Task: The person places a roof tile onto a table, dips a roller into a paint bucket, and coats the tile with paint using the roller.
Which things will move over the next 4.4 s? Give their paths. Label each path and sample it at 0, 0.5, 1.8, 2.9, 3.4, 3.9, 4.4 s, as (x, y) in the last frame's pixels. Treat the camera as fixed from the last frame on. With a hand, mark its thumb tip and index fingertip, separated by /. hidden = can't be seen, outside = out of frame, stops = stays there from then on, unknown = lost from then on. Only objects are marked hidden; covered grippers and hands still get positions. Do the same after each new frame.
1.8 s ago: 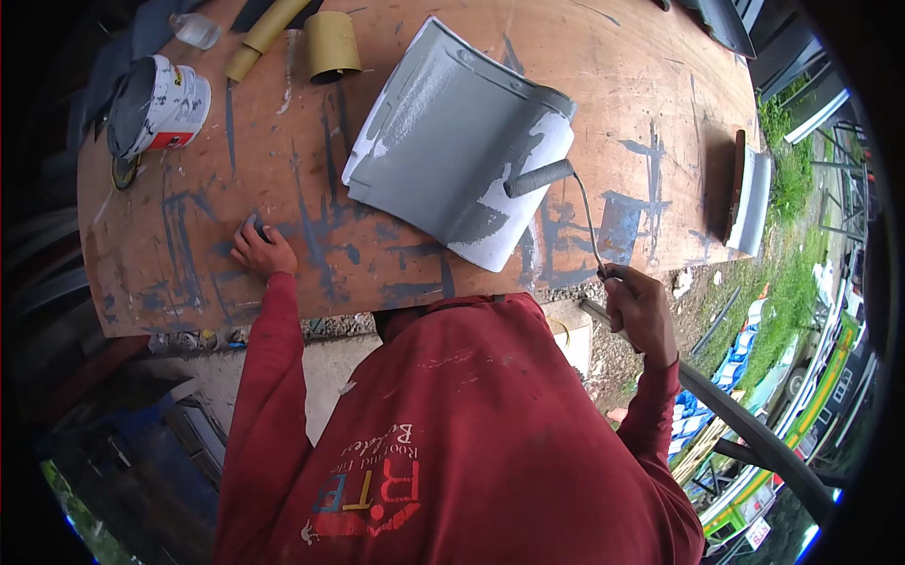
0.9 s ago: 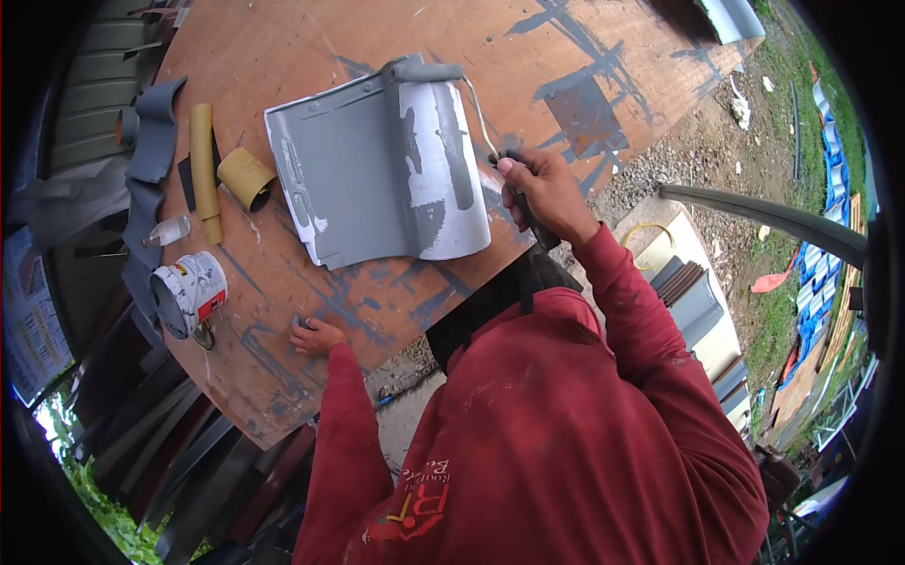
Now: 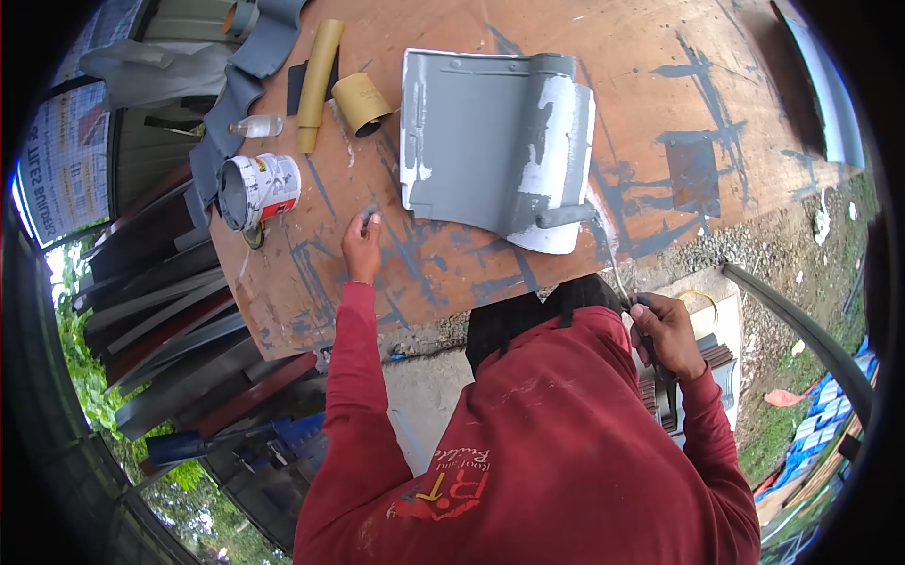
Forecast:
small paint roller: (609, 254) (612, 243) (606, 276) (618, 264) (620, 245) (516, 223) (562, 232)
left hand: (374, 216)/(370, 212) (403, 181)/(396, 177) stops
right hand: (635, 300)/(625, 300) (623, 296)/(613, 307) (626, 323)/(612, 330) (636, 320)/(623, 329) (653, 316)/(651, 301) (578, 265)/(579, 263) (614, 278)/(610, 268)

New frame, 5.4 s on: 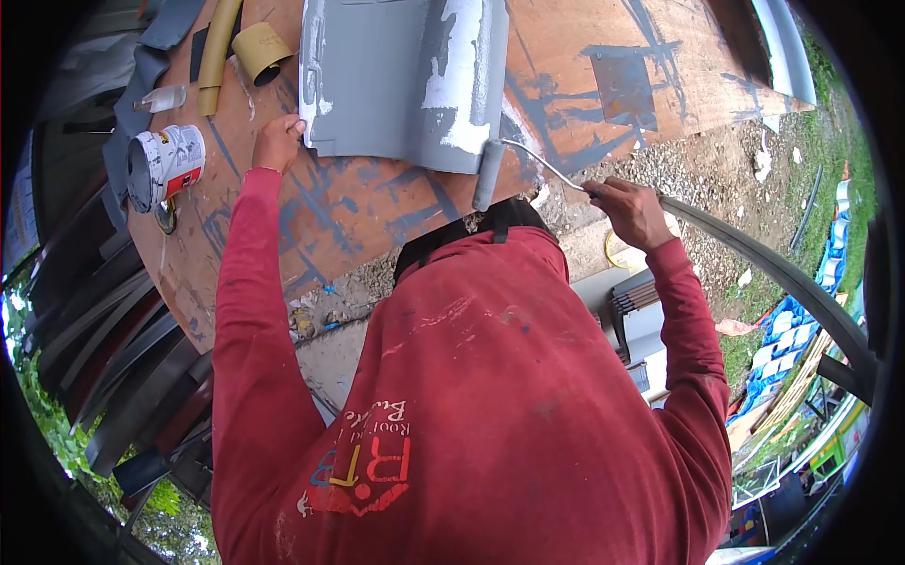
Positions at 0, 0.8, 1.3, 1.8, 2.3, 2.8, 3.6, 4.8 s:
small paint roller: (544, 162) (543, 138) (488, 114) (547, 174) (518, 136) (511, 94) (480, 67) (448, 155)
right hand: (596, 201)/(588, 185) (600, 182)/(592, 168) (562, 158)/(560, 156) (587, 241)/(583, 227) (524, 200)/(516, 208) (508, 145)/(504, 154) (463, 120)/(470, 127) (444, 221)/(460, 225)

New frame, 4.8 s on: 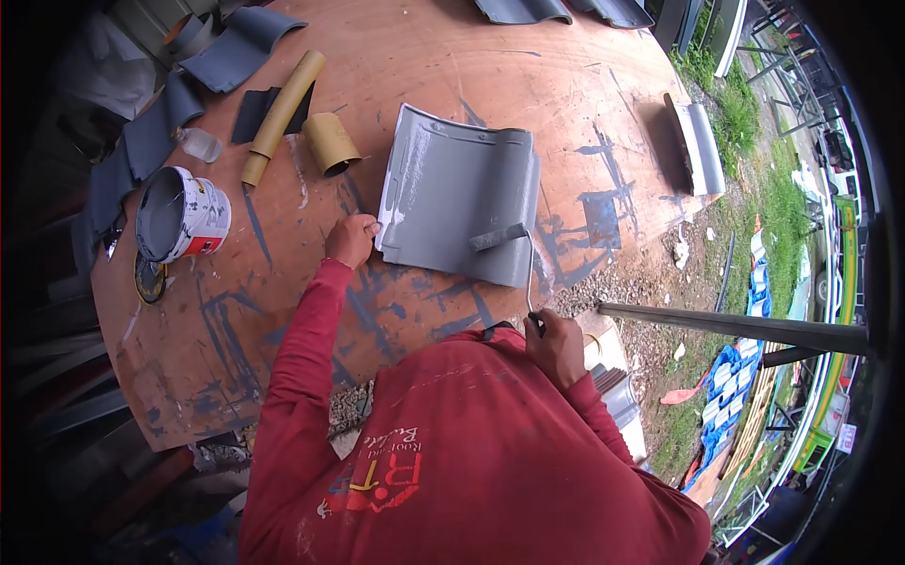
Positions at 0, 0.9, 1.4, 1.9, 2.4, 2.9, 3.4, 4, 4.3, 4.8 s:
small paint roller: (530, 268) (548, 229) (547, 267) (453, 208) (436, 200) (434, 197) (450, 203) (415, 205) (411, 137) (405, 283)
left hand: (377, 225)/(371, 229) (352, 239)/(349, 227) (352, 246)/(351, 229) (349, 249)/(348, 229) stops
right hand: (528, 314)/(535, 317) (542, 272)/(543, 273) (559, 314)/(560, 310) (506, 235)/(506, 231) (489, 222)/(485, 217) (487, 215)/(486, 211) (497, 222)/(496, 218) (420, 246)/(421, 246) (406, 164)/(407, 171) (422, 319)/(426, 320)

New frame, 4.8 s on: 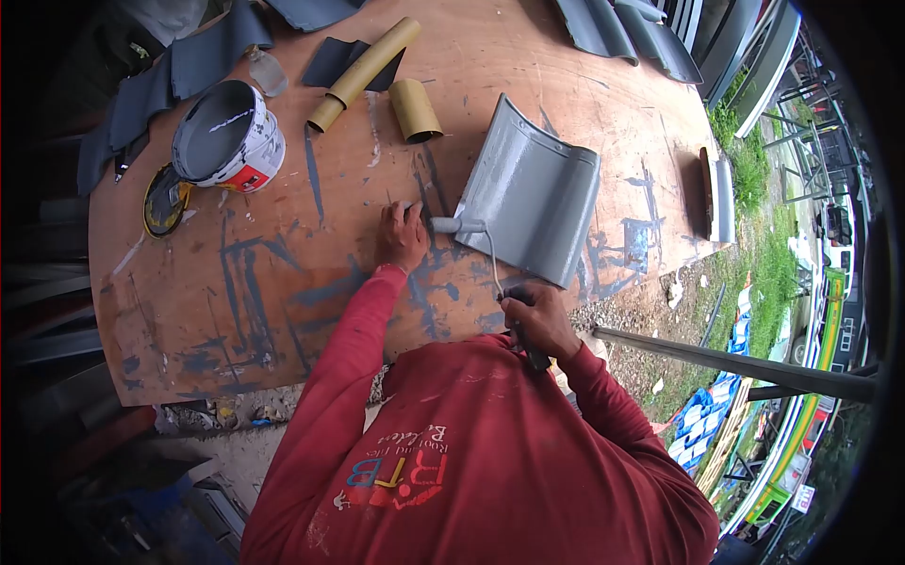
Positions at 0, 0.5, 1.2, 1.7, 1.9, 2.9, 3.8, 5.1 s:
small paint roller: (493, 261) (497, 253) (479, 261) (507, 240) (503, 232) (520, 233) (529, 191) (625, 194)
right hand: (508, 298)/(505, 301) (499, 295)/(504, 293) (476, 287)/(481, 299) (536, 286)/(539, 282) (539, 280)/(541, 272) (561, 268)/(562, 263) (569, 228)/(568, 223) (655, 219)/(655, 215)

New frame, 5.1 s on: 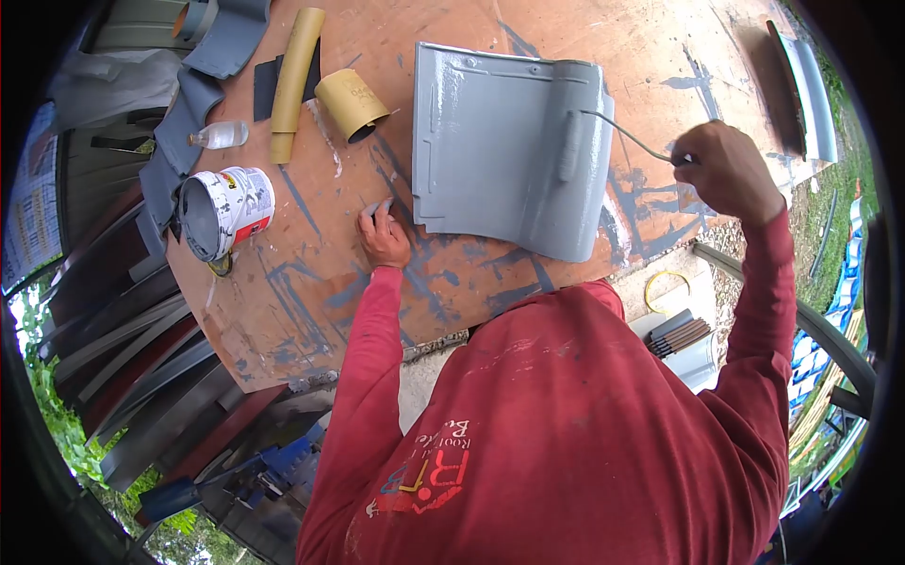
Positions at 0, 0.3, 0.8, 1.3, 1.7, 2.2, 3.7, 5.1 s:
small paint roller: (626, 134) (504, 97) (491, 87) (601, 98) (470, 66) (596, 71) (478, 29) (720, 143)
left hand: (391, 218)/(389, 198) (392, 218)/(390, 198) (390, 217)/(389, 196) (388, 219)/(386, 198) (387, 222)/(384, 200) (385, 223)/(382, 203) (386, 224)/(381, 203) (399, 233)/(397, 228)
right hand: (684, 173)/(684, 164) (572, 123)/(571, 113) (556, 115)/(556, 104) (668, 130)/(667, 121) (546, 82)/(548, 76) (668, 89)/(667, 81) (552, 42)/(549, 40) (704, 205)/(709, 186)

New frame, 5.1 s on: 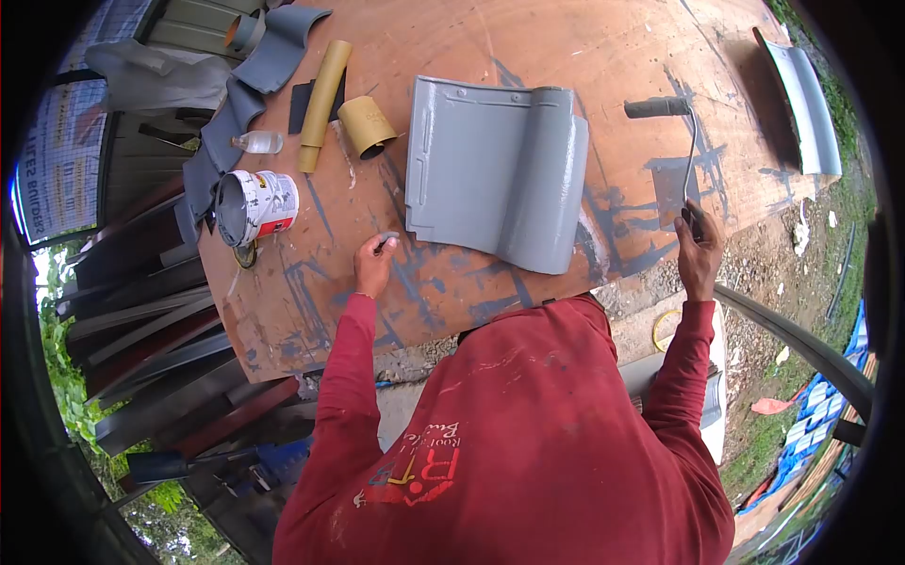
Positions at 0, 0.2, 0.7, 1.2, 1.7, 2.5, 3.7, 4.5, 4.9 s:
small paint roller: (692, 153) (678, 144) (654, 146) (622, 130) (636, 157) (638, 144) (612, 182) (543, 251) (427, 265)
left hand: (394, 239)/(395, 235) (410, 243)/(409, 241) (416, 238)/(409, 243) (414, 239)/(408, 243) (412, 239)/(410, 245) (414, 238)/(411, 244) (396, 278)/(393, 270) (360, 293)/(353, 284) (356, 296)/(351, 285)
right hand: (678, 217)/(684, 198) (669, 205)/(679, 184) (679, 197)/(681, 177) (650, 185)/(649, 165) (669, 207)/(666, 187) (667, 199)/(665, 180) (616, 228)/(611, 215) (550, 309)/(552, 290) (448, 313)/(442, 301)

